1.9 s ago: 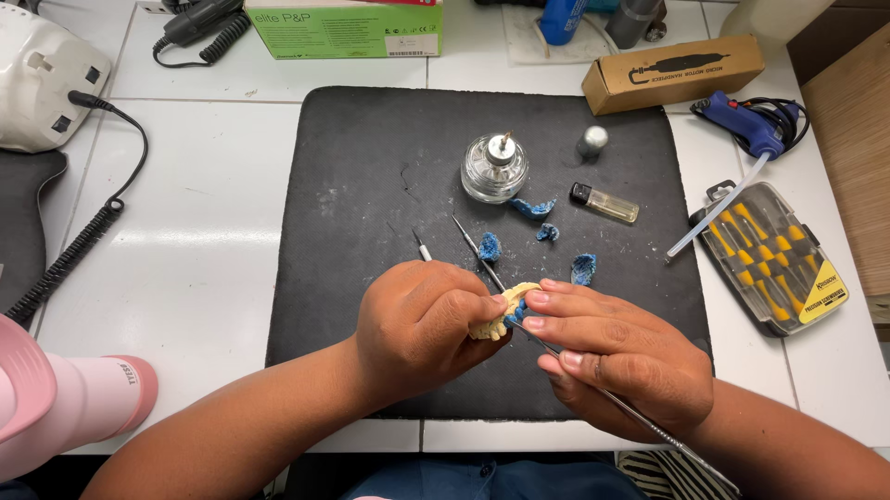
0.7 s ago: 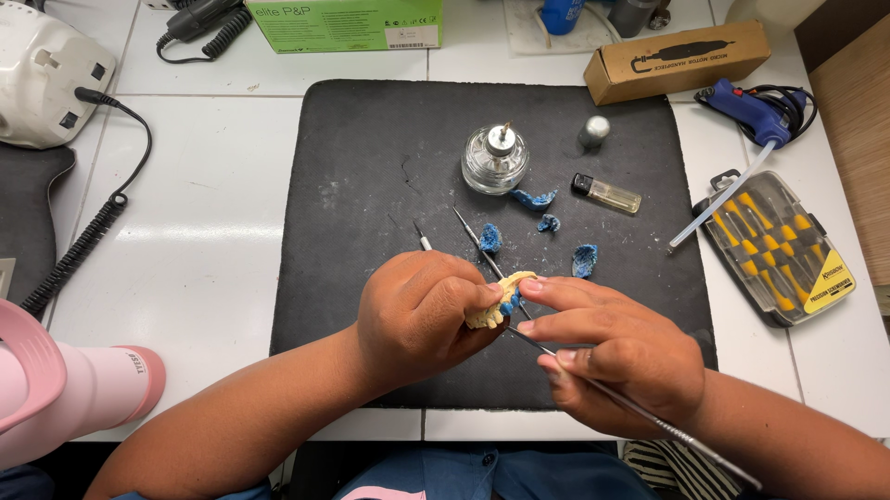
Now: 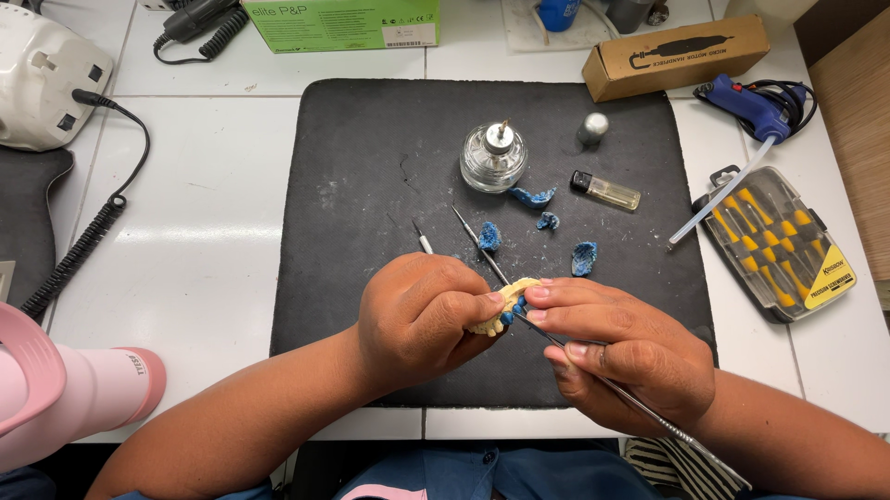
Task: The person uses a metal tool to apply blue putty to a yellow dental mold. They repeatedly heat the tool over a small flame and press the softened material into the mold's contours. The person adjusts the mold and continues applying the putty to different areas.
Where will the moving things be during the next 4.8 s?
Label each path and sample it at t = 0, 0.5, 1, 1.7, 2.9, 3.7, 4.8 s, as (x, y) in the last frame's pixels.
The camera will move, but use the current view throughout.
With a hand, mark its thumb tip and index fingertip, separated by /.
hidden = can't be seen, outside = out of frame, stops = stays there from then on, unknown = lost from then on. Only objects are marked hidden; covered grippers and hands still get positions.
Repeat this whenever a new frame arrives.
yellow dental mold: (503, 306) (502, 308) (494, 297) (468, 278) (529, 304) (517, 311) (536, 303)
metal wax carver: (633, 399) (644, 401) (666, 399) (573, 250) hidden (559, 273) (559, 273)
left hand: (519, 321)/(495, 310) (516, 323)/(493, 305) (511, 305)/(483, 281) (476, 285)/(463, 257) (532, 353)/(528, 265) (537, 351)/(498, 288) (529, 358)/(516, 304)
right hand: (544, 352)/(566, 346) (553, 362)/(577, 353) (567, 352)/(597, 346) (582, 268)/(579, 255) (545, 339)/(535, 296) (540, 341)/(542, 314) (553, 327)/(562, 319)

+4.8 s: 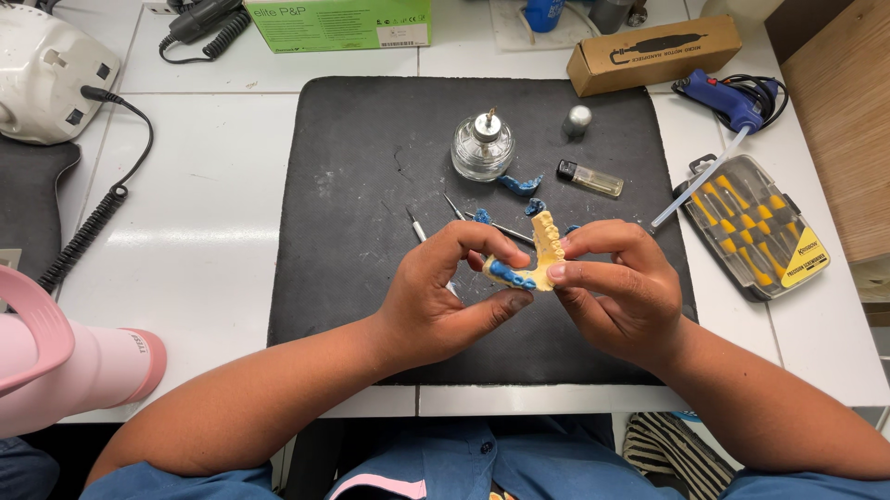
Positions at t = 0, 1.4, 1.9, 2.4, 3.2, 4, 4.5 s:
yellow dental mold: (531, 258) (424, 201) (436, 198) (439, 201) (439, 206) (438, 204) (442, 196)
clear lighter with black top: (590, 178) (590, 178) (601, 173) (576, 142) (544, 138) (576, 160) (597, 174)
left hand: (526, 307)/(513, 257) (401, 174)/(440, 188) (410, 181)/(442, 170) (418, 186)/(446, 171) (419, 189)/(446, 178) (420, 188)/(445, 177) (418, 175)/(442, 160)
right hand: (547, 285)/(555, 272) (563, 245)/(569, 234) (592, 194)/(597, 167) (581, 93)/(558, 156) (533, 106)/(561, 143) (591, 139)/(589, 141) (575, 245)/(584, 230)

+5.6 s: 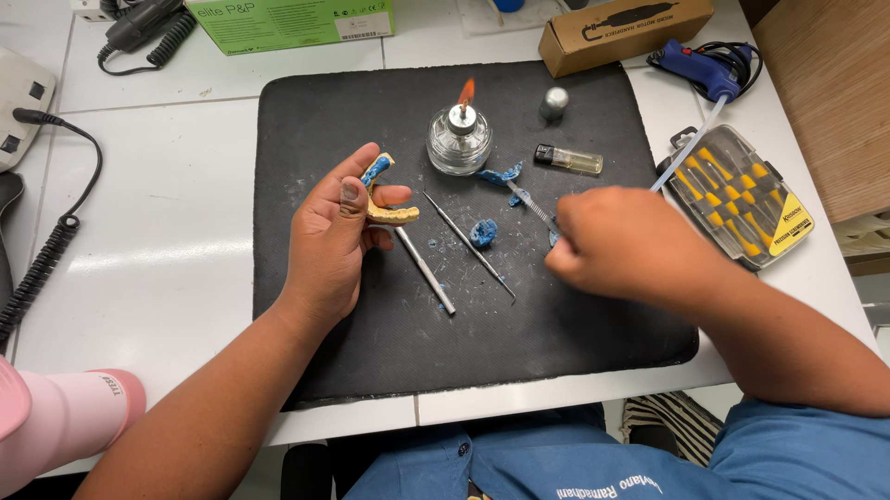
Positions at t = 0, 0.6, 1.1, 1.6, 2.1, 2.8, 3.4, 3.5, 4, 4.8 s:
metal wax carver: (545, 219) (572, 152) (557, 159) (542, 171) (573, 199) (562, 207) stops
metal probe with hooked tips: (470, 246) (470, 246) (470, 246) (470, 246) (470, 246) (493, 271) (647, 171) (659, 164) (658, 159) (642, 175)
shell-shaped blue putty piece: (555, 236) (555, 236) (537, 216) (520, 222) stops
left hand: (354, 179)/(378, 151) (360, 179)/(383, 154) (360, 181)/(379, 155) (365, 183)/(379, 153) (368, 189)/(375, 155) (354, 194)/(370, 157) (362, 190)/(376, 156) (364, 190)/(380, 154) (379, 196)/(396, 164) (384, 198)/(400, 166)
right hand: (562, 244)/(581, 237) (573, 205)/(574, 193) (549, 207)/(550, 202) (557, 185)/(552, 199) (581, 217)/(590, 186) (516, 298)/(534, 290) (630, 212)/(624, 215) (641, 192)/(635, 191) (640, 178)/(627, 178) (618, 186)/(607, 190)

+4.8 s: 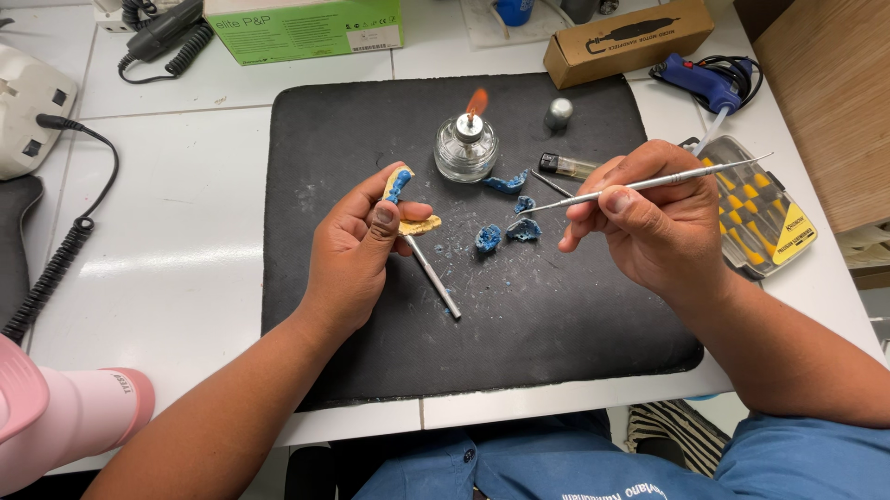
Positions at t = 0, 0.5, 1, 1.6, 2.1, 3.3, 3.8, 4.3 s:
yellow dental mold: (407, 204) (416, 213) (414, 214) (415, 215) (414, 217) (417, 225) stops
metal probe with hooked tips: (644, 185) (574, 104) (559, 95) (563, 96) (568, 101) (570, 120) (565, 132) (566, 133)
left hand: (391, 204)/(406, 173) (405, 219)/(410, 177) (414, 226)/(409, 180) (413, 228)/(409, 182) (416, 228)/(411, 186) (405, 220)/(411, 184) stops
right hand: (620, 194)/(609, 198) (551, 110)/(546, 114) (528, 99)/(523, 103) (537, 99)/(545, 96) (534, 101)/(542, 98) (533, 117)/(545, 116) (524, 123)/(539, 123) (524, 124)/(540, 123)

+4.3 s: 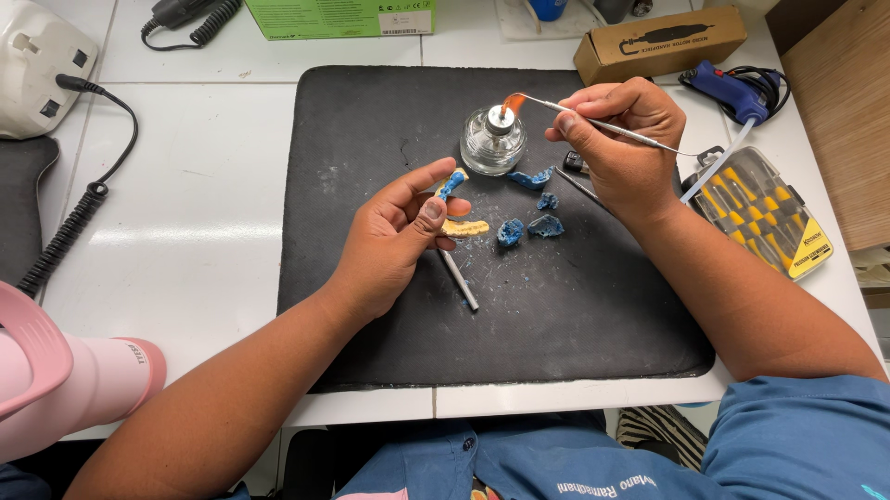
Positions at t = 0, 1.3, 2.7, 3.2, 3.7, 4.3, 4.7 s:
metal probe with hooked tips: (606, 125) (658, 189) (672, 167) (619, 109) (629, 118) (627, 192) (627, 187)
right hand: (567, 113)/(583, 113) (610, 204)/(622, 199) (615, 171)/(622, 164) (575, 104)/(584, 101) (583, 117)/(594, 114) (585, 218)/(589, 212) (588, 215)/(588, 212)

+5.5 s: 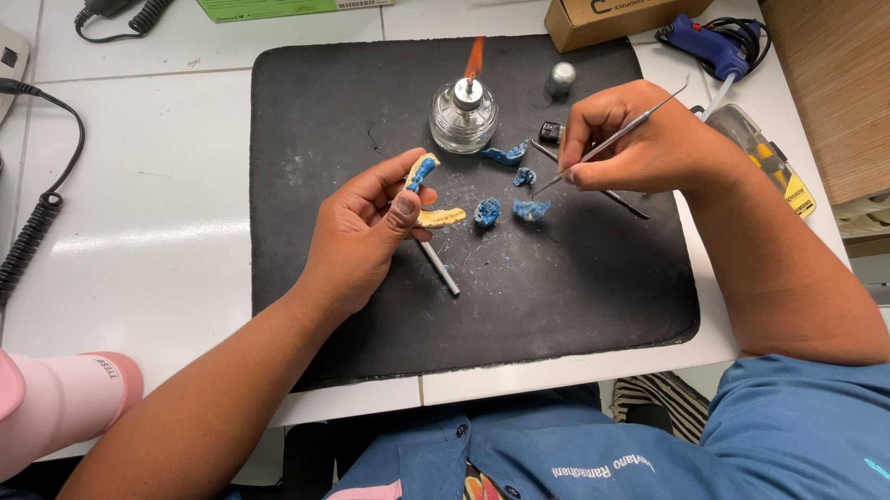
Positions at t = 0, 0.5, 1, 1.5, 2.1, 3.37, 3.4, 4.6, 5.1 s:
yellow dental mold: (430, 194) (434, 198) (447, 204) (453, 237) (453, 242) (454, 244) (454, 244) (447, 237) (450, 249)
metal probe with hooked tips: (612, 139) (588, 69) (577, 65) (586, 180) (606, 213) (601, 220) (601, 220) (601, 178) (608, 172)
shell-shaped blue putty piece: (530, 210) (512, 228) stops
left hand: (417, 193)/(424, 159) (417, 191)/(428, 160) (430, 209)/(438, 164) (428, 234)/(466, 192) (436, 256)/(468, 206) (440, 260)/(467, 207) (440, 260)/(467, 208) (467, 302)/(446, 203) (475, 309)/(443, 228)
right hand: (573, 177)/(574, 170) (550, 68)/(556, 63) (537, 58)/(541, 54) (552, 187)/(567, 171) (544, 226)/(562, 208) (533, 233)/(550, 218) (533, 233)/(550, 218) (554, 184)/(575, 173) (540, 208)/(552, 195)

